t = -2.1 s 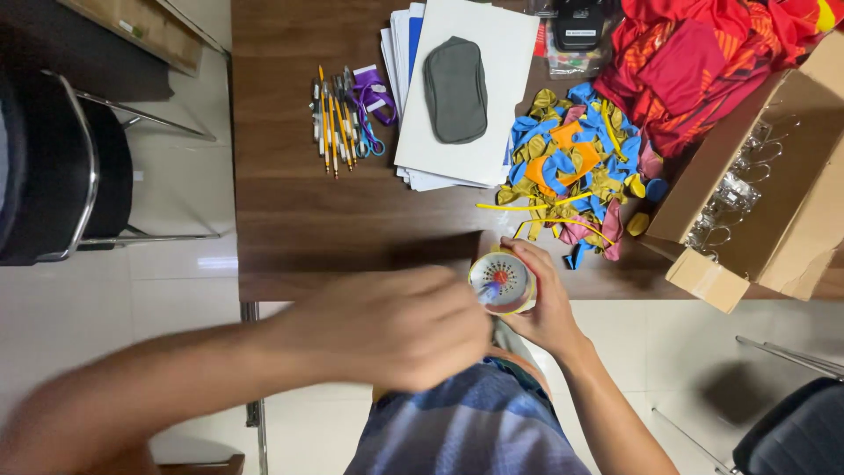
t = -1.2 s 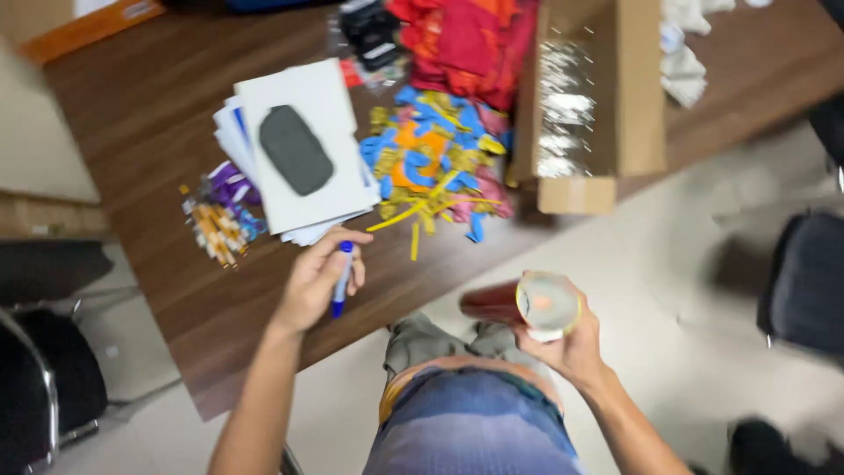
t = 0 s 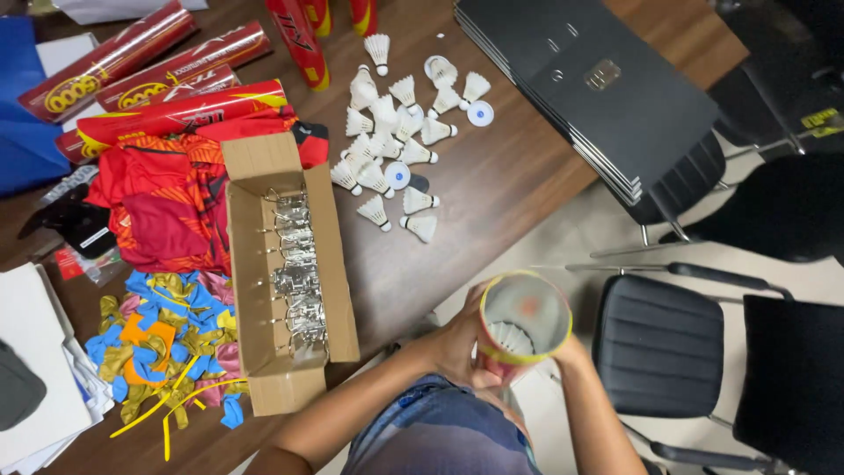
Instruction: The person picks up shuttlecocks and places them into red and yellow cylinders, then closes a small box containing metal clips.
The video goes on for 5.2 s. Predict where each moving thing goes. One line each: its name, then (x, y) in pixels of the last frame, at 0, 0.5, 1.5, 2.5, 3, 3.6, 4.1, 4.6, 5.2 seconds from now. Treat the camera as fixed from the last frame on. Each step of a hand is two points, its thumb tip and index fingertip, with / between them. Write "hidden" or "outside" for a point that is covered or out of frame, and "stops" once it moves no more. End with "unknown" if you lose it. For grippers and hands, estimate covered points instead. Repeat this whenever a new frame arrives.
red and yellow shuttlecock tube: (512, 336) (518, 182) (447, 122) (507, 182) (502, 173) (505, 175) (486, 166) stops
blue and white marker: (580, 312) (766, 202) hidden (511, 156) (532, 127) (532, 127) (532, 127) (532, 127) (530, 143)
white feather shuttlecock: (475, 88) (475, 88) (475, 88) (475, 88) (488, 51) (482, 68) (494, 36) (526, 22) (495, 131)
left hand: (500, 382)/(522, 304) (515, 202)/(507, 151) (463, 150)/(455, 96) (498, 180)/(468, 159) (498, 171)/(476, 148) (509, 182)/(483, 158) (509, 171)/(473, 152) (510, 178)/(473, 159) (511, 182)/(467, 155)
right hand: (508, 301)/(500, 286) (765, 199)/(754, 192) (581, 114)/(571, 105) (523, 143)/(516, 147) (501, 65)/(494, 63) (489, 96)/(479, 62) (505, 37)/(504, 22) (544, 9)/outside (522, 175)/(511, 166)

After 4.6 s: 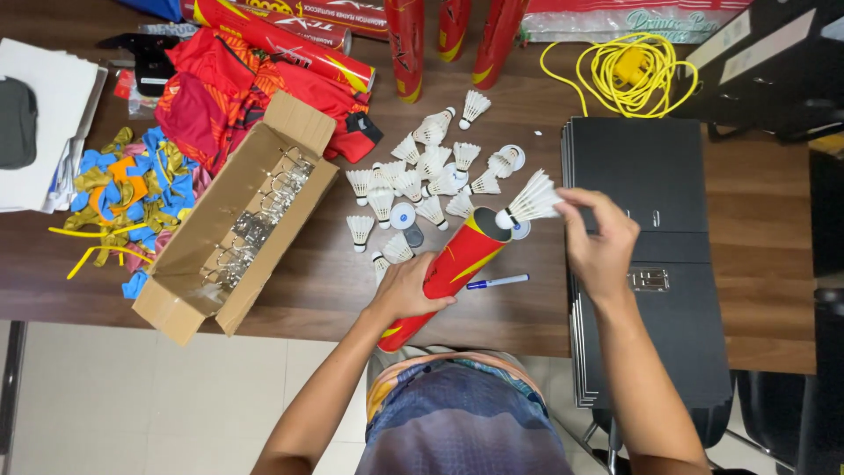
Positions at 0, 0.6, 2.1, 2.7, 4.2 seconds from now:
red and yellow shuttlecock tube: (446, 274) (435, 275) (403, 281) (350, 210) (487, 252)
blue and white marker: (498, 281) (521, 275) hidden (478, 285) (503, 285)
white feather shuttlecock: (531, 201) (467, 256) hidden hidden hidden
white feather shuttlecock: (460, 203) (460, 203) (460, 203) (460, 203) (544, 200)
left hand: (452, 301)/(439, 260) (445, 307)/(428, 257) (417, 299)/(430, 254) (388, 239)/(416, 218) (491, 284)/(473, 237)
right hand: (555, 202)/(557, 191) (493, 296)/(490, 281) (553, 241)/(525, 242) (488, 271)/(476, 264) (584, 211)/(590, 204)

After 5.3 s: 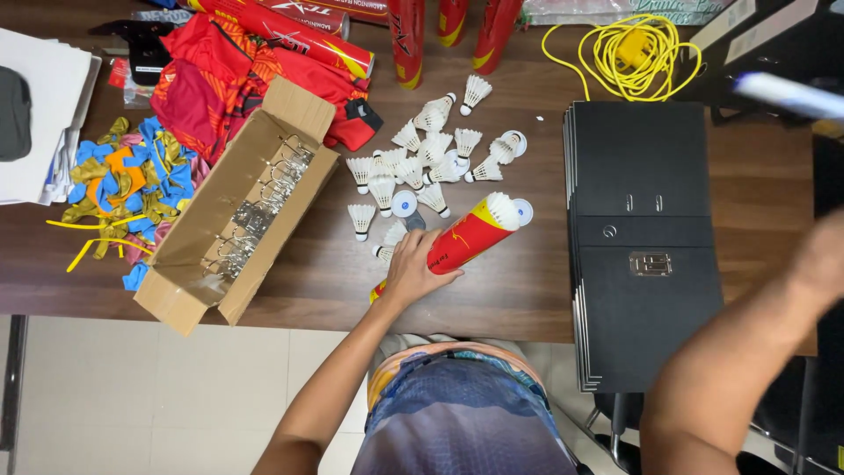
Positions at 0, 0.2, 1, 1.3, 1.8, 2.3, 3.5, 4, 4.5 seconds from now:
red and yellow shuttlecock tube: (448, 251) (451, 252) (372, 191) (379, 164) (352, 259) (341, 300) (473, 242) (449, 241) (478, 233)
blue and white marker: hidden hidden hidden hidden (489, 264) (520, 246) (520, 246) (524, 243) (513, 215)
white feather shuttlecock: (384, 253) (384, 253) (384, 253) (384, 253) hidden hidden (518, 233) (472, 248) (561, 201)
left hand: (459, 274)/(442, 231) (464, 273)/(448, 230) (421, 221)/(454, 196) (423, 214)/(450, 201) (354, 261)/(346, 218) (346, 282)/(310, 260) (483, 265)/(469, 218) (451, 253)/(439, 211) (488, 255)/(477, 208)

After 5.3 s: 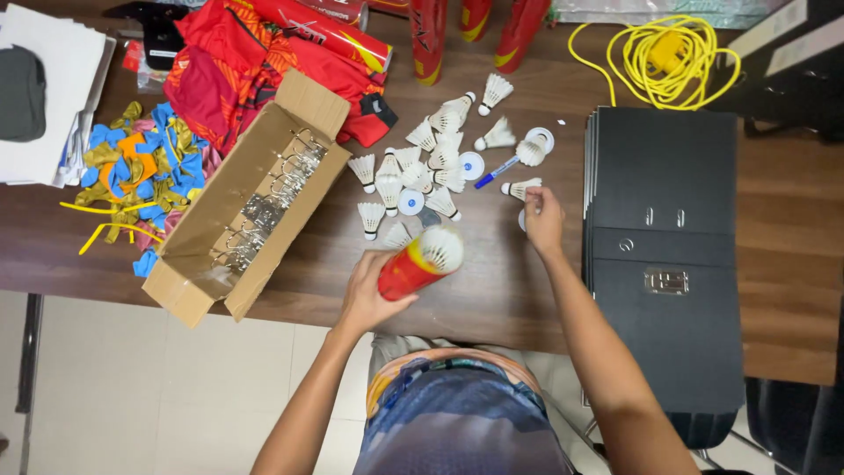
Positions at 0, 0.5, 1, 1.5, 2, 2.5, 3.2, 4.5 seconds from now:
red and yellow shuttlecock tube: (406, 270) (406, 266) (430, 237) (351, 197) (334, 195) (415, 270) (456, 257) (438, 253)
blue and white marker: (498, 172) (501, 144) (507, 208) (489, 244) (478, 265) (507, 275) (512, 262) (746, 197)
white feather shuttlecock: (524, 189) (482, 213) (482, 213) (482, 213) (482, 213) (482, 213) (508, 177) (494, 227)
left hand: (416, 297)/(401, 252) (418, 290)/(398, 243) (442, 260)/(426, 216) (405, 231)/(429, 206) (361, 219)/(382, 183) (416, 269)/(406, 227) (463, 285)/(446, 239) (448, 275)/(434, 231)
right hand: (528, 196)/(526, 188) (507, 160)/(510, 138) (555, 232)/(561, 190) (492, 254)/(467, 252) (506, 274)/(497, 268) (517, 276)/(522, 264) (574, 170)/(574, 164) (703, 200)/(716, 194)

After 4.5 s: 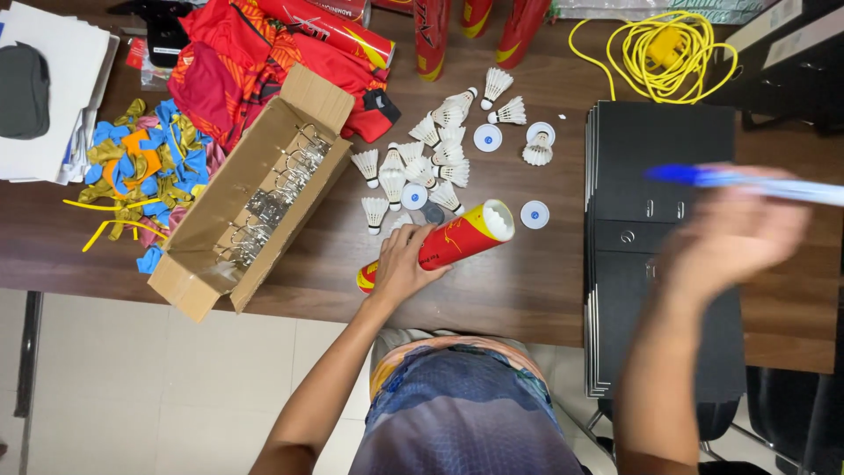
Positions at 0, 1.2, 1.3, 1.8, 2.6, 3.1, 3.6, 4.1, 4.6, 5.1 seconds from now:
red and yellow shuttlecock tube: (438, 247) (334, 192) (393, 212) (408, 268) (409, 260) (433, 244) (426, 243) (425, 242) (355, 228) (367, 256)
blue and white marker: (752, 183) (495, 263) (508, 273) (503, 277) (493, 288) (493, 288) (607, 223) (490, 215) (509, 248) (522, 269)
white feather shuttlecock: (401, 222) hidden hidden hidden (554, 193) (494, 208) (489, 209) hidden hidden hidden
left hand: (448, 269)/(434, 224) (383, 222)/(407, 184) (388, 233)/(404, 178) (411, 257)/(385, 217) (426, 278)/(408, 233) (446, 266)/(432, 221) (439, 264)/(425, 219) (440, 260)/(425, 215) (416, 249)/(433, 222) (369, 240)/(367, 199)
right hand: (707, 188)/(719, 181) (503, 270)/(498, 262) (515, 277)/(514, 271) (502, 276)/(503, 259) (566, 200)/(571, 201) (518, 270)/(527, 252) (621, 235)/(631, 230) (574, 211)/(570, 187) (493, 248)/(462, 253) (538, 255)/(546, 243)

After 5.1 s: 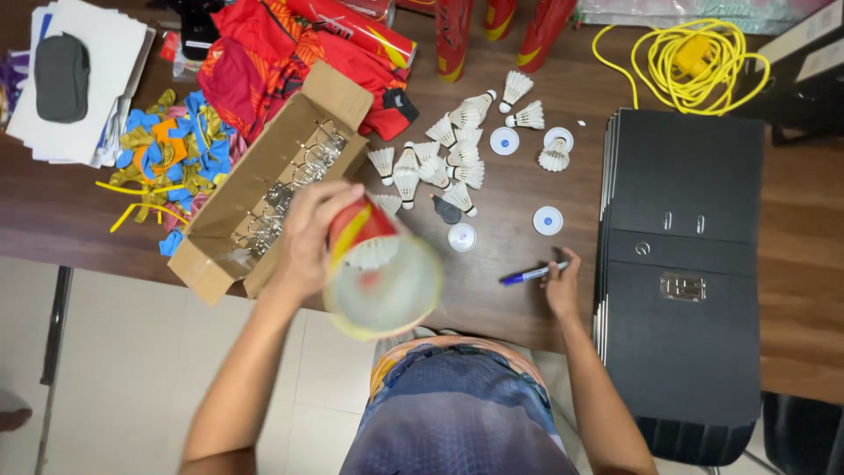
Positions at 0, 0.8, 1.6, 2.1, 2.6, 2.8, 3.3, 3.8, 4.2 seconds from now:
red and yellow shuttlecock tube: (369, 251) (355, 307) (434, 247) (428, 247) (422, 250) (423, 249) (423, 243) (373, 225) (390, 223)
blue and white marker: (533, 273) (520, 254) (520, 254) (540, 242) (701, 184) (607, 194) (569, 232) (545, 257) (530, 272)
white feather shuttlecock: (388, 205) (379, 202) (500, 211) (498, 217) (495, 221) (496, 219) hidden hidden hidden
left hand: (373, 235)/(371, 194) (359, 301)/(328, 272) (449, 269)/(435, 221) (439, 266)/(430, 221) (436, 267)/(429, 223) (438, 267)/(430, 222) (436, 262)/(428, 218) (426, 249)/(447, 219) (374, 234)/(395, 189)
right hand: (551, 261)/(560, 248) (382, 209)/(383, 186) (550, 221)/(552, 208) (541, 253)/(560, 233) (674, 184)/(700, 171) (622, 193)/(625, 183) (532, 232)/(536, 210) (503, 247)/(479, 246) (543, 271)/(538, 267)

